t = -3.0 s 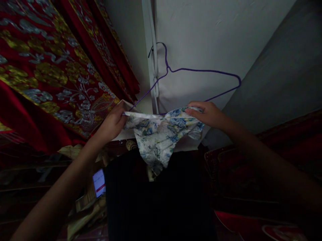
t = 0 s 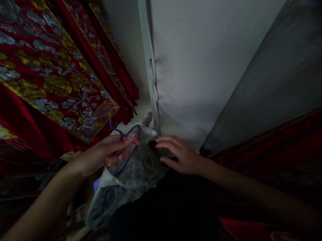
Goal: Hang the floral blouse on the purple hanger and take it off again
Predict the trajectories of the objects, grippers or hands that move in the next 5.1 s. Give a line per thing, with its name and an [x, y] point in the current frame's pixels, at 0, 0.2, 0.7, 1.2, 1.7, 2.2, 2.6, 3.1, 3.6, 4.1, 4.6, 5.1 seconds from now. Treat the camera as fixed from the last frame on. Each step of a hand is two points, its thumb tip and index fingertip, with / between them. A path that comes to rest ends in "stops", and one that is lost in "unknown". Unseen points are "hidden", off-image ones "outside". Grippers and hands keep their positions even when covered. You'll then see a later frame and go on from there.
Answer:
white and blue floral blouse: [131, 171] [124, 158] [154, 128] [166, 135] [166, 140] [163, 136] [162, 135] [157, 137] [161, 136] [165, 137] [157, 145] [154, 143]
purple wire hanger: [127, 153] [117, 150] [145, 96] [161, 117] [155, 118] stops
left hand: [130, 141]/[136, 145] [119, 142]/[119, 150] [131, 130]/[133, 116] [165, 157]/[164, 159] [168, 175]/[170, 175] [163, 173]/[159, 162] [164, 170]/[161, 170] [159, 172]/[159, 179] [165, 171]/[165, 177] [161, 112]/[158, 119] [167, 129]/[166, 135] [163, 137]/[160, 142]
right hand: [163, 160]/[156, 146] [166, 133]/[168, 133] [195, 81]/[192, 91] [212, 105]/[207, 111] [198, 153]/[196, 154] [165, 175]/[163, 168] [165, 172]/[166, 174] [160, 177]/[163, 182] [162, 171]/[162, 171] [171, 171]/[177, 175] [172, 130]/[168, 117] [164, 116]/[164, 120]

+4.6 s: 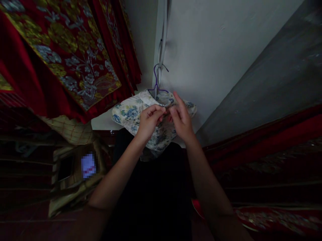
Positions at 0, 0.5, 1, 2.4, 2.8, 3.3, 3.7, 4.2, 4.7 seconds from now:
white and blue floral blouse: [153, 122] [151, 121] [166, 122] [160, 161] [157, 162] [165, 167] [168, 160] [149, 139] [153, 138]
left hand: [167, 107]/[164, 114] [159, 118]/[156, 122] [144, 102]/[132, 92] [157, 151]/[159, 155] [149, 144]/[153, 133] [140, 154]/[142, 163] [151, 158]/[152, 165] [125, 128]/[124, 128] [121, 122]/[123, 122]
right hand: [170, 110]/[168, 98] [166, 94]/[165, 100] [218, 98]/[214, 103] [158, 141]/[152, 150] [154, 142]/[153, 146] [176, 161]/[179, 166] [164, 144]/[165, 153] [167, 108]/[163, 108] [173, 113]/[179, 119]

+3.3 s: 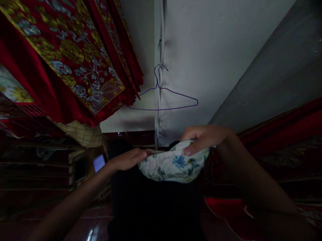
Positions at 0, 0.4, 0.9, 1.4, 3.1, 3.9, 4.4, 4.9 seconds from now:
white and blue floral blouse: [174, 164] [176, 157] [156, 139] [159, 138] [163, 123] [125, 159] [157, 101] [155, 113]
purple wire hanger: [159, 98] [159, 98] [159, 98] [165, 103] [159, 100] [141, 129] [174, 59] [176, 76]
left hand: [148, 153]/[151, 162] [159, 157]/[161, 164] [132, 129]/[131, 129] [127, 124]/[130, 124] [135, 99]/[131, 104] [177, 101]/[171, 104] [125, 108]/[141, 113] [141, 128]/[142, 125]
right hand: [184, 158]/[187, 163] [171, 142]/[172, 151] [171, 106]/[167, 107] [177, 111]/[184, 117] [222, 92]/[202, 90] unknown

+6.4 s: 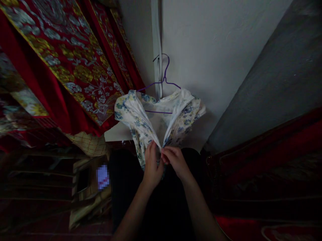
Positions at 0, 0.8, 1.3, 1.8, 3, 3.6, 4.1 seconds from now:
white and blue floral blouse: [158, 126] [172, 122] [166, 125] [167, 130] [168, 141] [165, 142] [161, 137]
purple wire hanger: [162, 98] [162, 98] [162, 98] [162, 98] [162, 98] [162, 98] [170, 99]
left hand: [160, 157]/[156, 144] [175, 160]/[180, 160] [149, 79]/[154, 86] unknown
right hand: [161, 149]/[163, 159] [173, 85]/[170, 99] [171, 105]/[170, 114] [162, 146]/[163, 154] [169, 111]/[166, 106] [181, 115]/[185, 119] [181, 119]/[179, 121]

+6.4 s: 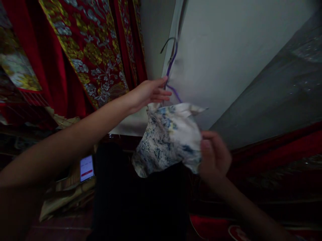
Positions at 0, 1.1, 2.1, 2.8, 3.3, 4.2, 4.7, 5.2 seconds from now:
white and blue floral blouse: [166, 139] [157, 113] [151, 107] [163, 119] [159, 119] [160, 123] [155, 125] [158, 137]
purple wire hanger: [169, 104] [177, 70] [168, 75] [167, 94] stops
left hand: [168, 81]/[170, 92] [151, 113]/[155, 105] [155, 120]/[149, 108] [155, 148]/[158, 145] [156, 149]/[158, 147] [166, 89]/[164, 91] [119, 117]/[120, 121] [137, 128]/[137, 127]
right hand: [199, 143]/[194, 141] [222, 79]/[214, 84] [211, 89]/[206, 91] [159, 146]/[157, 149] [161, 141]/[158, 148] [165, 96]/[163, 104] [156, 130]/[154, 137] [164, 139]/[164, 146]

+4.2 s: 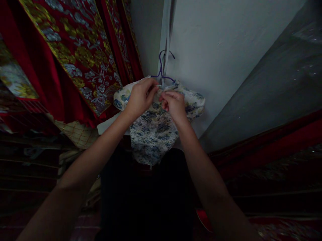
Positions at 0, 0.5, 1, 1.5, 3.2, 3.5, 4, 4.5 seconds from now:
white and blue floral blouse: [157, 120] [154, 124] [157, 135] [157, 147] [146, 130] [150, 131] stops
left hand: [160, 86]/[159, 88] [118, 118]/[119, 122] [135, 128]/[135, 127] [159, 124]/[165, 120] [125, 107]/[122, 113] [128, 112]/[124, 118] [126, 109]/[129, 113] [144, 89]/[144, 93]
right hand: [160, 94]/[159, 102] [154, 128]/[153, 135] [163, 137]/[164, 143] [155, 141]/[156, 136] [173, 113]/[176, 117] [175, 114]/[179, 117] [175, 115]/[179, 117] [173, 113]/[172, 111]

